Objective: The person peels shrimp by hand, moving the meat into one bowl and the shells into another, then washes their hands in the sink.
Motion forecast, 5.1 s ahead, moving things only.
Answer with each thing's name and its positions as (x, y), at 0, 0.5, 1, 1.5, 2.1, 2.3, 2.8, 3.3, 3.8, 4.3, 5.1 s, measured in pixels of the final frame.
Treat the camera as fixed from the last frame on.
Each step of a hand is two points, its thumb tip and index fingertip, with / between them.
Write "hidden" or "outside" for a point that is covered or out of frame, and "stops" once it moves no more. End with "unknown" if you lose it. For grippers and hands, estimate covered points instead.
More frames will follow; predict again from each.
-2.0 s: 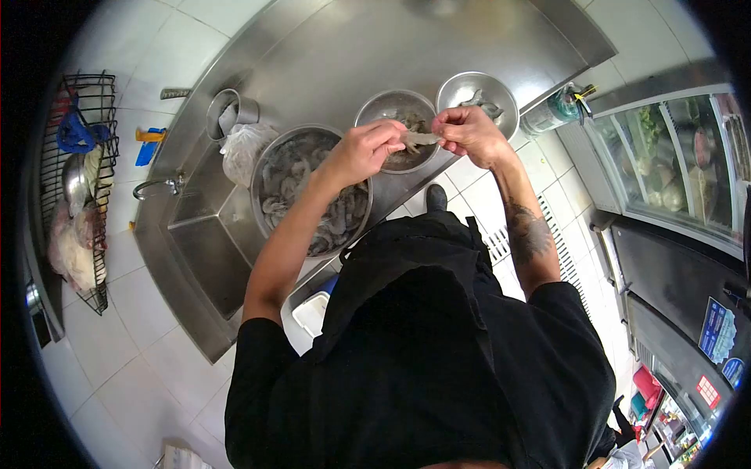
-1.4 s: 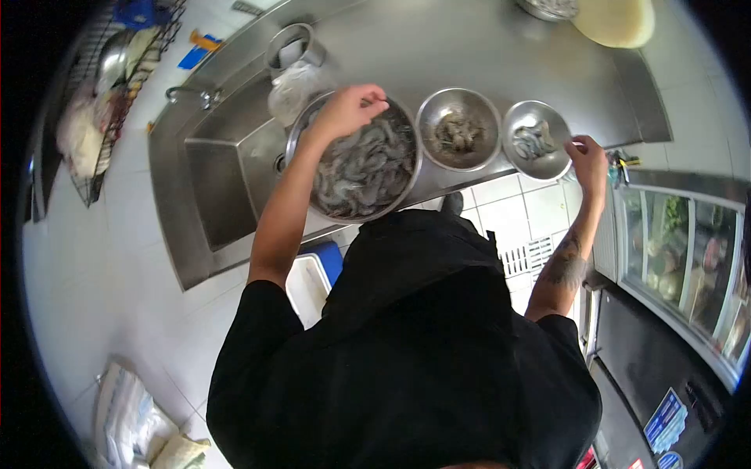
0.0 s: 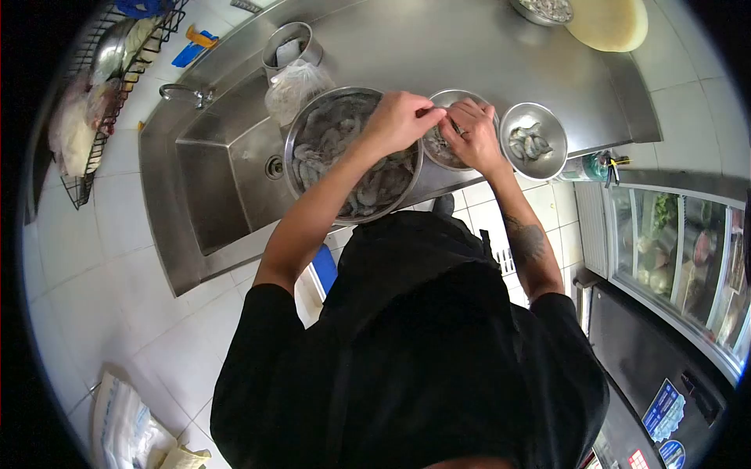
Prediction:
raw grey shrimp: (442, 113) (469, 126) (435, 106) (469, 126) (487, 116) (455, 117) (463, 116) (484, 122) (530, 131) hidden hidden
left hand: (443, 111)/(427, 111) (464, 131)/(463, 123) (440, 107)/(431, 100) (459, 126)/(455, 123) (429, 116)/(422, 115) (440, 121)/(434, 116) (454, 131)/(451, 122) (471, 130)/(459, 129) (481, 121)/(471, 111) (366, 160)/(361, 152) (395, 104)/(397, 96)
right hand: (438, 124)/(443, 116) (473, 135)/(475, 137) (463, 121)/(469, 107) (482, 131)/(484, 134) (493, 119)/(488, 126) (465, 116)/(467, 124) (456, 111)/(458, 120) (498, 115)/(492, 120) (538, 133)/(537, 130) (521, 133)/(522, 124) (420, 107)/(413, 105)

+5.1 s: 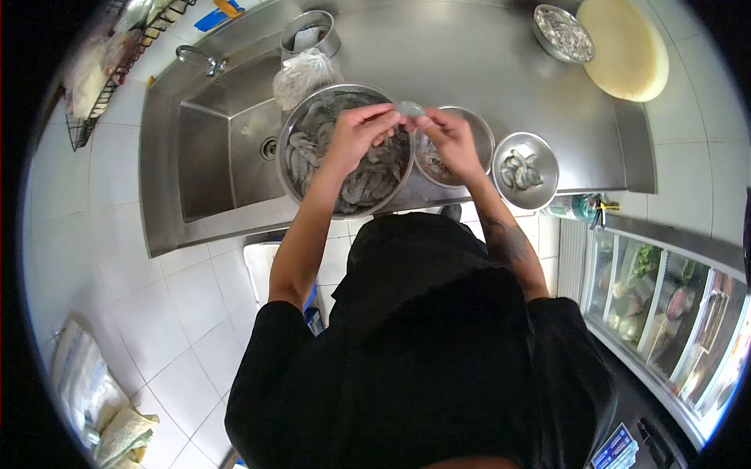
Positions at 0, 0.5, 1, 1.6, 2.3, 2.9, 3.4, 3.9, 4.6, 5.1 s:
raw grey shrimp: (410, 110) (470, 134) (457, 131) (455, 150) (469, 157) hidden hidden (490, 171) (480, 159) (487, 166)
left hand: (395, 110)/(398, 103) (465, 134)/(464, 130) (457, 131)/(459, 119) (445, 147)/(440, 141) (428, 149)/(421, 144) (461, 165)/(469, 151) (481, 184)/(480, 176) (484, 175)/(484, 165) (473, 163)/(473, 156) (482, 172)/(488, 160)
right hand: (418, 118)/(412, 114) (470, 134)/(471, 132) (459, 149)/(459, 141) (471, 158)/(472, 157) (480, 164)/(481, 163) (476, 154)/(470, 156) (495, 178)/(489, 177) (504, 170)/(497, 168) (484, 156)/(482, 153) (492, 159)/(487, 157)

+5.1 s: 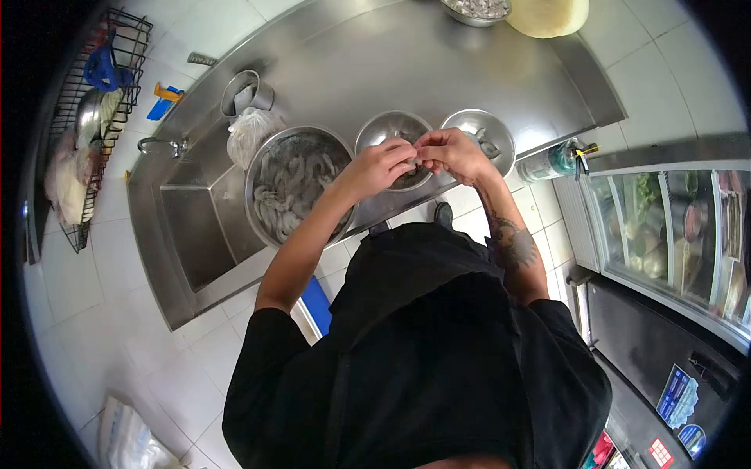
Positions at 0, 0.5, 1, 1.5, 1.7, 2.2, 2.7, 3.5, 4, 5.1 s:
raw grey shrimp: (415, 158) (410, 159) (417, 163) (415, 160) (417, 161) (431, 154) hidden hidden hidden hidden
raw grey shrimp: hidden hidden hidden hidden hidden hidden hidden (325, 156) (389, 132) (380, 142)
left hand: (412, 166)/(413, 153) (407, 163)/(402, 158) (416, 169)/(419, 153) (415, 169)/(402, 163) (418, 170)/(403, 162) (398, 162)/(396, 152) (309, 185)/(306, 187) (311, 152)/(312, 146) (382, 136)/(383, 123) (368, 140)/(368, 136)
right hand: (419, 150)/(415, 149) (414, 150)/(412, 150) (422, 153)/(417, 151) (418, 152)/(414, 150) (416, 152)/(413, 151) (446, 149)/(443, 145) (463, 146)/(464, 138) (337, 162)/(331, 151) (391, 135)/(395, 138) (392, 144)/(397, 148)

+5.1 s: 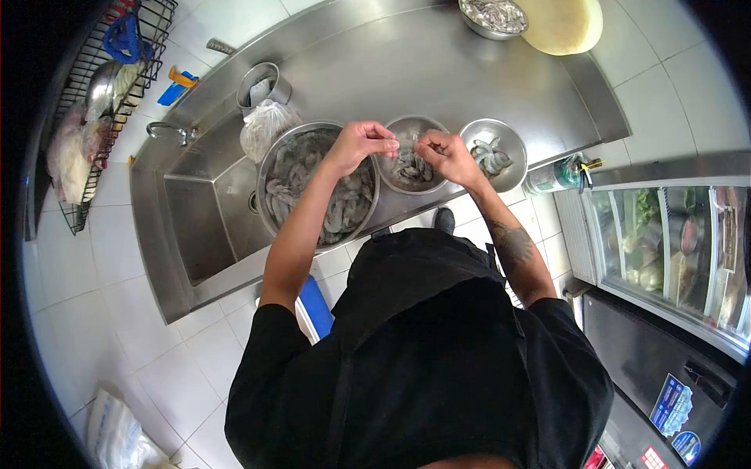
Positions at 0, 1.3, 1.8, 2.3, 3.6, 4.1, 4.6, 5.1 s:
raw grey shrimp: (406, 143) (425, 146) (426, 150) (476, 144) hidden hidden hidden hidden
raw grey shrimp: hidden hidden hidden hidden hidden (347, 134) (405, 127) (392, 122)
left hand: (394, 140)/(394, 136) (421, 156)/(424, 140) (420, 157)/(411, 153) (398, 151)/(400, 133) (315, 169)/(308, 164) (349, 134)/(352, 134) (404, 131)/(406, 118) (393, 121)/(388, 115)
right hand: (418, 146)/(422, 150) (427, 137)/(425, 142) (431, 140)/(430, 148) (479, 145)/(479, 147) (465, 146)/(465, 141) (361, 148)/(362, 133) (410, 135)/(411, 133) (418, 154)/(419, 144)

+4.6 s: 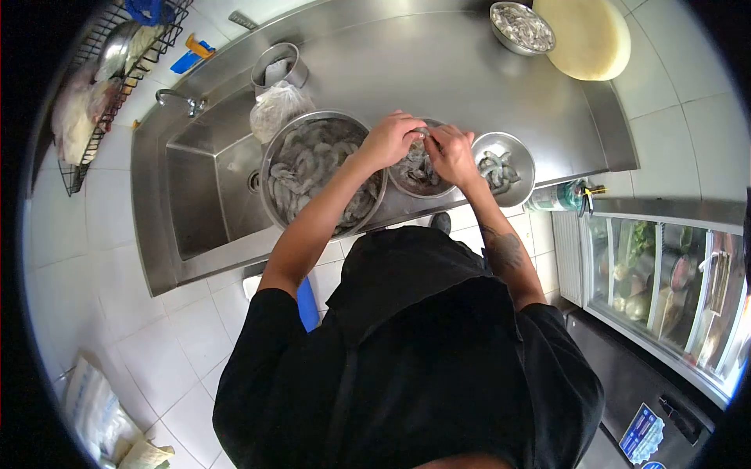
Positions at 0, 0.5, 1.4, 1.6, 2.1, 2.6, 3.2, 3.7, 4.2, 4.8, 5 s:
raw grey shrimp: (422, 130) (409, 123) (423, 147) (428, 147) (420, 139) (421, 156) (416, 148) (448, 138) (438, 139) (445, 147) (447, 146)
left hand: (421, 134)/(425, 122) (411, 122)/(406, 115) (407, 138)/(406, 136) (407, 136)/(406, 133) (414, 141)/(411, 135) (411, 147)/(405, 144) (416, 148)/(409, 144) (392, 132)/(388, 130) (431, 154)/(430, 142) (438, 155)/(431, 148) (437, 157)/(428, 150)
right hand: (427, 139)/(428, 137) (431, 159)/(433, 149) (439, 152)/(441, 159) (446, 148)/(449, 159) (426, 137)/(422, 134) (433, 158)/(428, 152) (423, 146)/(420, 153) (454, 129)/(446, 133) (436, 130)/(430, 138) (450, 131)/(445, 142) (456, 131)/(452, 141)

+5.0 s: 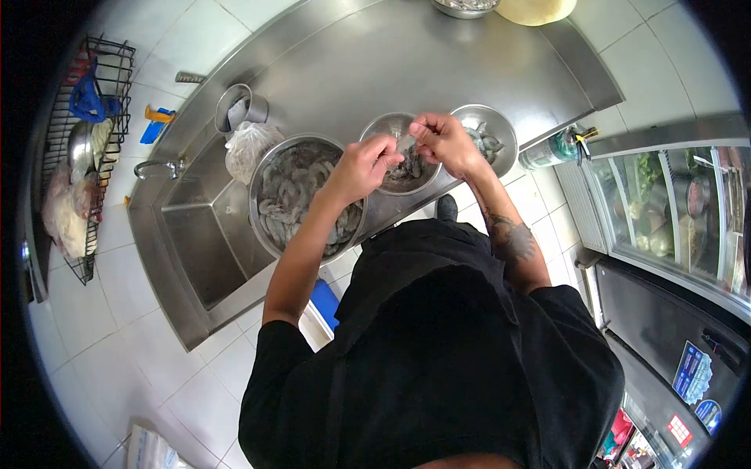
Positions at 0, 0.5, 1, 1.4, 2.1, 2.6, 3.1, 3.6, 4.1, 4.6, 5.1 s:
raw grey shrimp: (406, 141) (400, 142) (463, 135) hidden hidden hidden hidden hidden hidden hidden hidden
raw grey shrimp: hidden hidden hidden hidden (361, 133) (393, 136) (356, 127) (388, 148) (398, 151) (389, 143) (399, 140)
left hand: (399, 155)/(387, 151) (400, 141)/(404, 137) (398, 156)/(388, 139) (312, 169)/(305, 159) (355, 139)/(349, 132) (390, 146)/(383, 146) (360, 130)/(352, 129) (382, 140)/(389, 143) (391, 151)/(391, 146) (370, 148)/(370, 146) (399, 165)/(396, 153)
right hand: (411, 122)/(410, 134) (410, 141)/(407, 135) (473, 133)/(469, 126) (456, 139)/(454, 130) (365, 145)/(366, 139) (394, 150)/(394, 148) (393, 151)/(394, 147) (412, 148)/(402, 141) (407, 149)/(407, 146) (401, 135)/(409, 138) (397, 133)/(397, 141)

